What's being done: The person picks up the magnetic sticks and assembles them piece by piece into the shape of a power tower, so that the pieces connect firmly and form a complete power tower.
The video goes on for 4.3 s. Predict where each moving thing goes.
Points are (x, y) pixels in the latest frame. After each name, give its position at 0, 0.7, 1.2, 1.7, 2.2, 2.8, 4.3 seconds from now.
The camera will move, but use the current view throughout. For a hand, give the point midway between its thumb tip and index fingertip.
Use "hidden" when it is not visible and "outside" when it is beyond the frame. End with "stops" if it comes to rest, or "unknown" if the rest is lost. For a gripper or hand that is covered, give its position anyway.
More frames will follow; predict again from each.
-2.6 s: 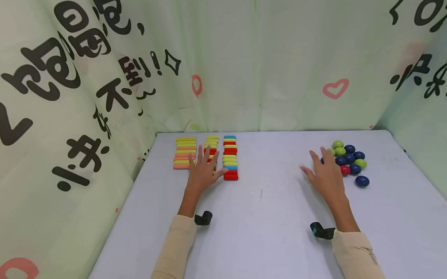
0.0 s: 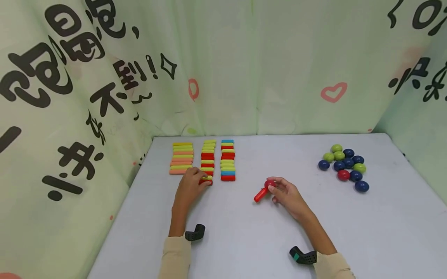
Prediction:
short red magnetic stick: (261, 195) (270, 201) (268, 203) (270, 203) (270, 202) (266, 201) (267, 188)
red magnetic ball: (270, 184) (266, 187) (261, 189) (262, 188) (262, 188) (259, 189) (253, 190)
short red magnetic stick: (206, 182) (235, 192) (252, 196) (252, 198) (253, 198) (250, 198) (259, 204)
dark blue magnetic ball: (324, 165) (324, 165) (324, 165) (324, 165) (324, 165) hidden (279, 187)
left hand: (215, 180) (241, 194) (257, 197) (238, 181) (236, 183) (236, 180) (262, 187)
right hand: (272, 183) (272, 183) (267, 186) (268, 186) (267, 185) (313, 160) (281, 185)

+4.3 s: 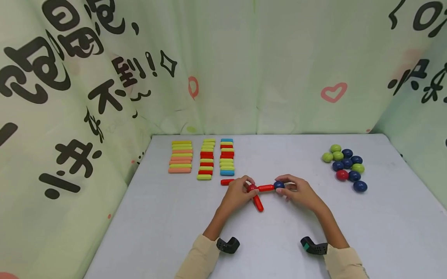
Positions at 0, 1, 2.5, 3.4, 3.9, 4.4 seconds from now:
short red magnetic stick: (266, 188) (264, 190) (264, 182) (267, 208) (269, 209) (270, 211)
red magnetic ball: (252, 189) hidden (258, 194) (281, 213) (284, 214) (284, 215)
short red magnetic stick: (258, 203) (258, 204) (270, 197) (280, 200) stops
short red magnetic stick: (227, 182) (227, 182) (227, 182) (240, 181) (256, 189) (264, 194)
dark blue magnetic ball: (279, 186) (276, 187) (268, 175) (254, 201) (255, 203) (256, 210)
red magnetic ball: (342, 175) hidden (284, 200) (278, 187) (277, 187) (273, 188)
left hand: (261, 186) (264, 203) (271, 193) (246, 184) (262, 186) (269, 193)
right hand: (281, 185) (338, 171) (282, 201) (281, 185) (280, 185) (275, 186)

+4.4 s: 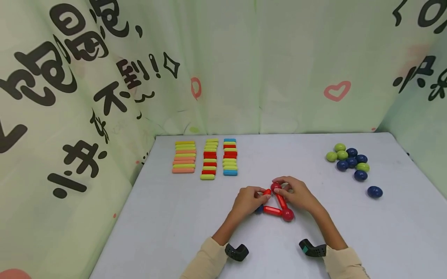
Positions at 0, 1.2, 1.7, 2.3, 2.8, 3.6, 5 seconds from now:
short red magnetic stick: (273, 211) (265, 201) (264, 200) (261, 209) (261, 210) (263, 200) (265, 194)
red magnetic ball: (288, 215) (281, 198) (280, 198) (275, 204) (274, 204) (279, 197) (281, 195)
short red magnetic stick: (282, 201) (270, 189) (270, 189) (263, 197) (263, 197) (270, 189) (273, 185)
short red magnetic stick: (267, 194) (257, 190) (256, 189) (249, 201) (249, 200) (255, 189) (260, 183)
dark blue magnetic ball: (259, 209) (252, 201) (251, 200) (248, 214) (248, 214) (250, 200) (252, 193)
red magnetic ball: (276, 188) (261, 180) (261, 179) (251, 188) (252, 190) (260, 179) (266, 175)
short yellow-green magnetic stick: (207, 177) hidden (214, 180) (246, 172) (253, 180) (261, 171) (268, 167)
short light blue magnetic stick: (230, 173) (230, 173) (230, 173) (230, 173) (230, 173) (235, 177) (255, 186)
left hand: (272, 192) (224, 173) (223, 179) (253, 171) (260, 178) (240, 178) (238, 172)
right hand: (279, 186) (275, 194) (275, 194) (269, 201) (269, 201) (273, 193) (277, 188)

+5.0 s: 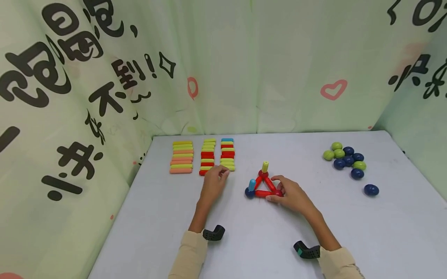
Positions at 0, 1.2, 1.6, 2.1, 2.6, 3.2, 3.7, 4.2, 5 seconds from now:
short red magnetic stick: (263, 194) hidden hidden hidden hidden hidden hidden (254, 189) (262, 196)
red magnetic ball: (279, 194) (260, 198) (261, 200) (261, 200) (261, 196) (260, 196) (264, 200) (263, 200) (273, 203)
dark blue magnetic ball: (249, 193) (245, 177) (245, 177) (245, 177) (245, 177) (246, 177) (246, 179) (246, 180) (247, 189)
red magnetic ball: (263, 174) (271, 178) stops
short yellow-green magnetic stick: (265, 167) (273, 170) stops
short light blue magnetic stick: (252, 185) (248, 170) (248, 170) (248, 171) (247, 170) (248, 171) (248, 172) (248, 172) (250, 182)
short red magnetic stick: (203, 173) (254, 186) (262, 190) (261, 190) (261, 189) (261, 189) (264, 191) (263, 192) (274, 194)
dark blue magnetic ball: (371, 190) (371, 190) (371, 190) (371, 190) (370, 183) (369, 176) (294, 158) (277, 163) (275, 163)
left hand: (236, 172) (260, 186) (267, 189) (267, 194) (267, 194) (267, 194) (265, 196) (249, 175) (258, 187)
right hand: (275, 187) (266, 194) (266, 196) (280, 190) unknown

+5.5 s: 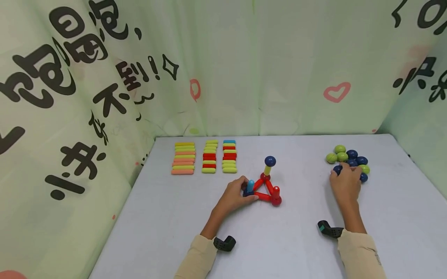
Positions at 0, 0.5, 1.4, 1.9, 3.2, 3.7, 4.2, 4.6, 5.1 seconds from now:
short red magnetic stick: (263, 197) (263, 197) (262, 195) (267, 201) (272, 202) (280, 200) (279, 194) (273, 186) (272, 185)
red magnetic ball: (276, 201) (276, 199) (275, 198) (280, 198) (281, 195) (283, 189) (278, 184) (266, 176) (265, 175)
short red magnetic stick: (270, 187) (269, 187) (267, 186) (269, 190) (268, 190) (270, 191) (267, 188) (260, 184) (260, 185)
short red magnetic stick: (258, 184) (256, 184) (255, 183) (256, 189) (257, 197) (268, 203) (269, 201) (267, 196) (266, 196)
dark blue magnetic ball: (248, 193) (247, 193) (247, 193) (255, 206) (262, 210) (278, 214) (281, 210) (281, 197) (281, 197)
red magnetic ball: (265, 177) (263, 176) (261, 176) (257, 183) (255, 187) (257, 194) (255, 195) stops
short yellow-green magnetic stick: (267, 170) (265, 169) (262, 169) (259, 175) (255, 178) (256, 186) (255, 188) stops
short light blue magnetic stick: (250, 186) (250, 186) (249, 186) (256, 197) (263, 203) (280, 205) (283, 200) (282, 190) (282, 190)
short red magnetic stick: (276, 191) (276, 190) (275, 190) (279, 192) (281, 189) (284, 185) (280, 180) (267, 171) (267, 172)
dark blue magnetic ball: (270, 161) (267, 160) (264, 159) (260, 165) (256, 168) (257, 176) (255, 178) (252, 179) (251, 179)
dark blue magnetic ball: (337, 169) (317, 168) (274, 181) (280, 184) (281, 181) (285, 178) (281, 172) (269, 164) (268, 164)
dark blue magnetic ball: (363, 177) (363, 177) (363, 177) (363, 177) (367, 180) (332, 177) (304, 181) (284, 180) (283, 181)
left hand: (259, 190) (259, 191) (259, 190) (260, 199) (265, 194) (265, 192) (266, 194) (264, 191) (251, 187)
right hand: (340, 166) (319, 166) (279, 180) (309, 163) (367, 179) (333, 176) (304, 181) (287, 180) (289, 191)

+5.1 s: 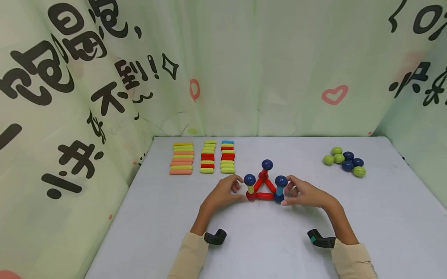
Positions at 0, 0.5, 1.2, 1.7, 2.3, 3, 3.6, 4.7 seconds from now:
short red magnetic stick: (270, 186) (270, 186) (262, 187) (260, 188) stops
red magnetic ball: (263, 176) (263, 176) (254, 179) (252, 179) (252, 180) (253, 180) hidden hidden
short red magnetic stick: (258, 185) (258, 185) (251, 188) (247, 188) (248, 190) hidden hidden hidden
short red magnetic stick: (264, 196) (264, 196) (257, 199) (254, 200) stops
dark blue magnetic ball: (279, 198) (279, 196) (271, 197) (268, 198) hidden hidden hidden hidden
red magnetic ball: (251, 196) (251, 196) (245, 201) (242, 201) stops
short yellow-green magnetic stick: (251, 189) (250, 189) (244, 195) (240, 195) stops
short light blue magnetic stick: (279, 191) (280, 190) (273, 192) (269, 192) stops
short red magnetic stick: (265, 172) (265, 172) (256, 175) (253, 175) (253, 175) (253, 176) hidden hidden
dark blue magnetic ball: (249, 180) (250, 180) (242, 185) (239, 186) (238, 188) stops
dark blue magnetic ball: (267, 164) (267, 165) (257, 168) stops
dark blue magnetic ball: (281, 181) (281, 181) (274, 183) (270, 184) stops
long pink magnetic stick: (180, 172) (186, 173) (189, 171) (234, 172) (245, 180) (246, 181) (248, 182) (248, 184)
left hand: (249, 187) (192, 172) (197, 171) (241, 172) (251, 176) (252, 177) (254, 179) (191, 170)
right hand: (287, 191) (280, 197) (273, 197) (270, 198) (269, 198) (263, 184) (259, 187) (264, 196)

